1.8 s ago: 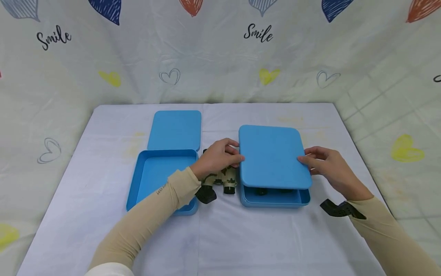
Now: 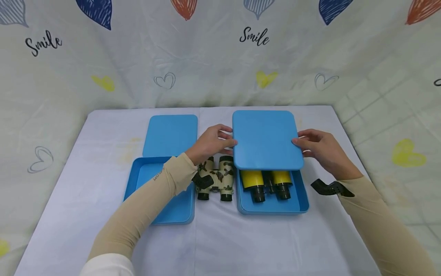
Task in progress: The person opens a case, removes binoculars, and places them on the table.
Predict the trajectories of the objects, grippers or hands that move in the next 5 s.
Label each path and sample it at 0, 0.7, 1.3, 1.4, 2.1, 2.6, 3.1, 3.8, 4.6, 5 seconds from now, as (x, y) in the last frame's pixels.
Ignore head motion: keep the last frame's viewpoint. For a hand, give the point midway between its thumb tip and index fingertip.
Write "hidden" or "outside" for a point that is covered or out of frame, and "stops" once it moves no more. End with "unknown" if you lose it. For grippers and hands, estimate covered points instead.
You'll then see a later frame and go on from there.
blue square lid: (267, 140) (264, 133) (263, 131) (263, 130) (262, 128) (261, 124) (260, 120) (257, 122) (256, 127) (255, 130)
left hand: (240, 137) (239, 131) (240, 129) (239, 129) (239, 126) (239, 123) (239, 118) (237, 121) stops
right hand: (301, 137) (297, 131) (296, 128) (296, 128) (294, 125) (293, 123) (290, 119) (286, 120) (283, 126) (284, 127)

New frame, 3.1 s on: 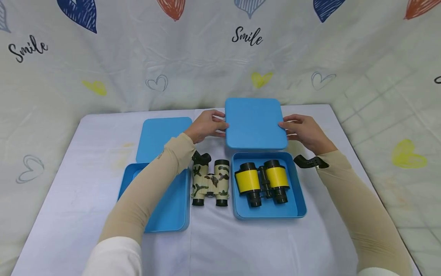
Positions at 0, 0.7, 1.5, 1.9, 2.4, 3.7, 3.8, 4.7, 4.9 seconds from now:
blue square lid: (255, 123) (252, 125) (251, 130) (251, 134) stops
left hand: (233, 121) (232, 124) (232, 128) (231, 127) (231, 127) (235, 141) (235, 143) (237, 160) (237, 164)
right hand: (287, 121) (283, 122) (280, 128) (280, 130) (280, 131) (288, 134) (289, 134) (285, 145) (284, 149)

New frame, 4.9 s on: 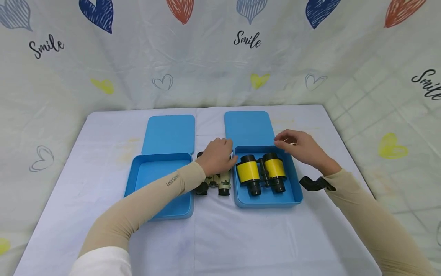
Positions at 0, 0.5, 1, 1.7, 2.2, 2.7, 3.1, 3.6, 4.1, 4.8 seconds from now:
left hand: (238, 156) (242, 160) (242, 165) (244, 170) (242, 171) stops
right hand: (281, 142) (278, 154) (273, 163) (264, 174) (265, 174) (266, 175) (266, 175) (265, 177) stops

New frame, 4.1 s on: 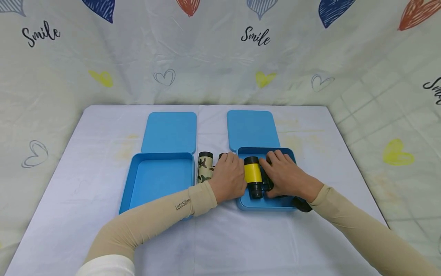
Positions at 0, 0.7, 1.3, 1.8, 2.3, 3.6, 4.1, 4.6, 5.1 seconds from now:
yellow and black binoculars: (265, 176) (266, 177) (269, 176) (272, 174) (275, 173) (300, 164) (314, 164) (328, 162) (336, 162)
right hand: (269, 180) (269, 183) (273, 181) (276, 180) (280, 179) (305, 170) (318, 169) (332, 167) (340, 168)

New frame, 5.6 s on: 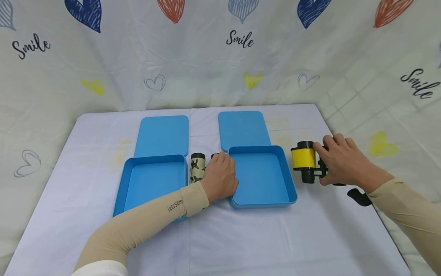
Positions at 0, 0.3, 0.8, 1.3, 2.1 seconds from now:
yellow and black binoculars: (321, 160) (318, 164) (313, 168) stops
right hand: (326, 166) (322, 169) (318, 171) stops

